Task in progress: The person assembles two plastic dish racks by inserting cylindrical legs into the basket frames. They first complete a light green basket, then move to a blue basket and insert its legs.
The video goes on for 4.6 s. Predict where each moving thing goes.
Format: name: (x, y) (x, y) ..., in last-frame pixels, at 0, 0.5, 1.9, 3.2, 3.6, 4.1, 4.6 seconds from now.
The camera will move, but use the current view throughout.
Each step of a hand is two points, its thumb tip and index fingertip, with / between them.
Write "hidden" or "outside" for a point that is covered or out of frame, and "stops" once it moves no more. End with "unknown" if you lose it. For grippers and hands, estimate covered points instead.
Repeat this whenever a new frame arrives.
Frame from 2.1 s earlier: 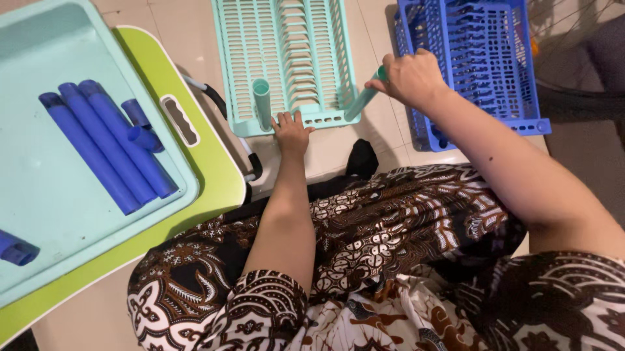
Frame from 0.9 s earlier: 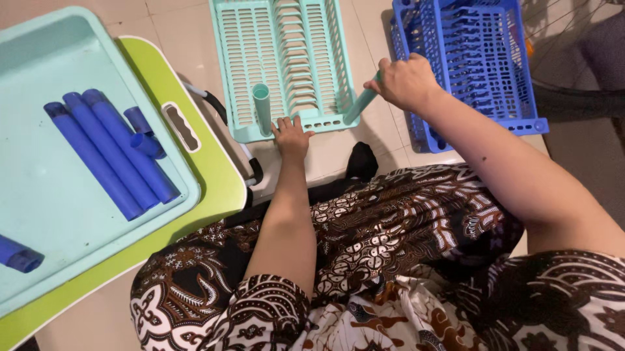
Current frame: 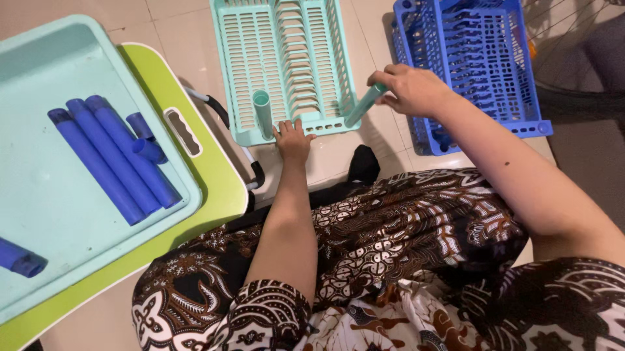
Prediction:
light green dish rack base basket: (285, 68) (284, 67) (286, 66) (290, 56) (292, 60) (291, 61) (304, 61)
light green cylindrical leg: (365, 105) (363, 104) (367, 101) (366, 114) (395, 81) (427, 18) (419, 16)
left hand: (316, 136)/(296, 120) (316, 136)/(295, 121) (316, 135)/(296, 119) (277, 133)/(268, 136) (284, 126)/(272, 114) (340, 140)/(343, 119) (312, 129)/(312, 121)
right hand: (376, 103)/(377, 82) (368, 101)/(382, 79) (378, 96)/(380, 78) (352, 89)/(362, 60) (327, 105)/(325, 69) (370, 79)/(374, 59) (410, 60)/(407, 44)

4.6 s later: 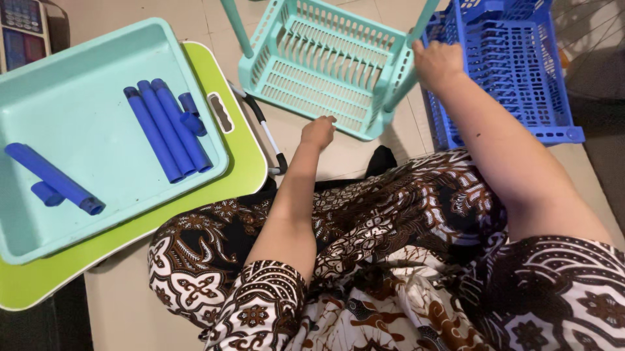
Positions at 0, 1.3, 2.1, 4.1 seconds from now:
light green dish rack base basket: (327, 66) (346, 80) (346, 89) (343, 89)
light green cylindrical leg: (424, 20) outside hidden outside
left hand: (333, 128)/(334, 121) (289, 97)/(268, 96) (284, 86)/(281, 91) (271, 128)/(277, 128)
right hand: (424, 63)/(421, 49) (469, 53)/(471, 45) unknown

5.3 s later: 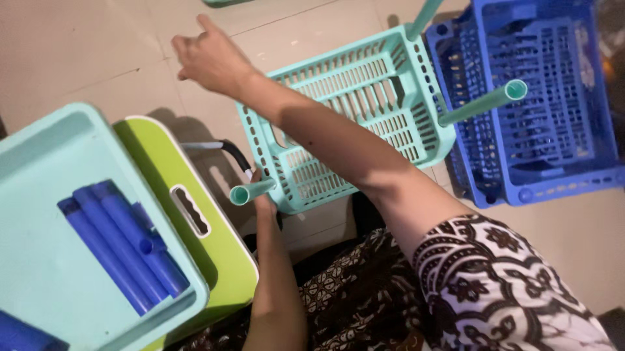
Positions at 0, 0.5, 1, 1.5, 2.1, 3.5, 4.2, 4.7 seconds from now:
light green dish rack base basket: (344, 119) (344, 118) (347, 117) (350, 127) (352, 129) (360, 130) (331, 139) (330, 145)
light green dish rack second basket: hidden hidden outside outside outside outside outside (326, 16)
left hand: (258, 171)/(263, 166) (258, 166)/(263, 160) (262, 170)/(266, 166) (257, 162)/(261, 158) (261, 154)/(266, 153) (250, 184)/(260, 171) (224, 174)/(235, 155) (228, 141)/(230, 126)
right hand: (179, 81)/(188, 49) (149, 48)/(166, 29) (114, 67)/(98, 6) (142, 3)/outside (308, 15)/outside (301, 11)/outside (283, 36)/(277, 11) (333, 86)/(326, 61)

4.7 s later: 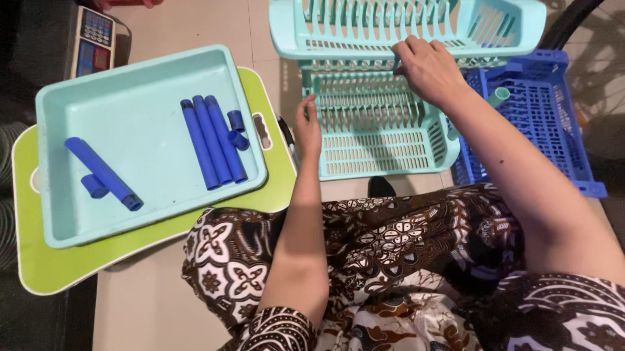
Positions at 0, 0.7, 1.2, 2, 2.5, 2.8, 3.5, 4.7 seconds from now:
light green dish rack base basket: (379, 125) (375, 128) (373, 129) (378, 130) (377, 132) (377, 140) (375, 147) (370, 158)
light green dish rack second basket: (405, 27) (426, 19) (429, 17) (429, 44) (421, 57) (415, 64) (417, 71) (399, 85)
left hand: (309, 103)/(311, 96) (320, 119)/(310, 102) (318, 118)/(308, 102) (322, 118)/(310, 102) (322, 114)/(311, 96) (324, 118)/(312, 98) (327, 119)/(319, 101) (330, 126)/(325, 106)
right hand: (397, 72)/(398, 53) (426, 39)/(428, 6) (445, 41)/(451, 9) (443, 88)/(433, 73) (437, 100)/(424, 85) (430, 112)/(415, 104) (425, 130)/(416, 117) (323, 113)/(339, 72)

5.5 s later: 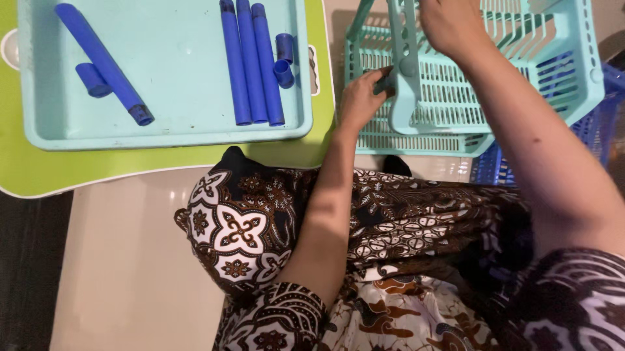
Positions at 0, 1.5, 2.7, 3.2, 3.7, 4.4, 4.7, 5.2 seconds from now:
light green dish rack base basket: (415, 122) (426, 92) (438, 92) (435, 83) (430, 76) (408, 57) (421, 47) (415, 52)
light green dish rack second basket: (493, 60) (488, 28) (516, 33) (514, 35) (507, 40) (485, 28) (502, 19) (494, 23)
left hand: (390, 92)/(390, 69) (397, 91)/(382, 80) (407, 98)/(401, 82) (409, 100)/(399, 86) (417, 105)/(407, 92) (425, 105)/(413, 92) (424, 104)/(413, 92) (419, 106)/(409, 94)
right hand: outside (479, 84)/(462, 41) (417, 20)/outside (395, 39)/outside (405, 41)/(431, 0) (408, 53)/(426, 25) (404, 71)/(437, 14) (409, 71)/(428, 25)

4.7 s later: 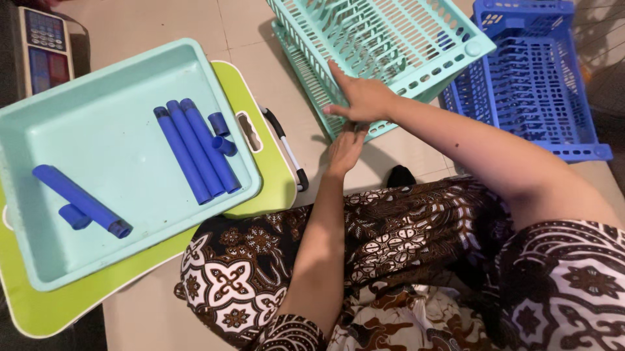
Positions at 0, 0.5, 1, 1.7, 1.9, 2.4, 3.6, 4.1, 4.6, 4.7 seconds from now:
light green dish rack base basket: (342, 83) (341, 87) (330, 82) (345, 96) (351, 104) (320, 111) (322, 116) (319, 114) (315, 109) (315, 109)
light green dish rack second basket: (383, 44) (382, 47) (357, 27) (377, 32) (385, 48) (360, 73) (368, 73) (367, 71) (370, 65) (371, 65)
left hand: (364, 126)/(355, 118) (364, 128)/(354, 121) (361, 136)/(361, 126) (331, 131)/(329, 121) (316, 133)/(295, 122) (349, 140)/(337, 125) (357, 141)/(340, 127) (353, 139)/(341, 126) (351, 139)/(335, 122) (352, 141)/(338, 129)
right hand: (326, 111)/(333, 60) (333, 108)/(333, 68) (412, 86)/(408, 77) (341, 97)/(339, 74) (351, 100)/(358, 88) (368, 152)/(352, 103) (355, 138)/(344, 87) (335, 124)/(332, 81) (303, 96)/(314, 54) (302, 95)/(310, 51)

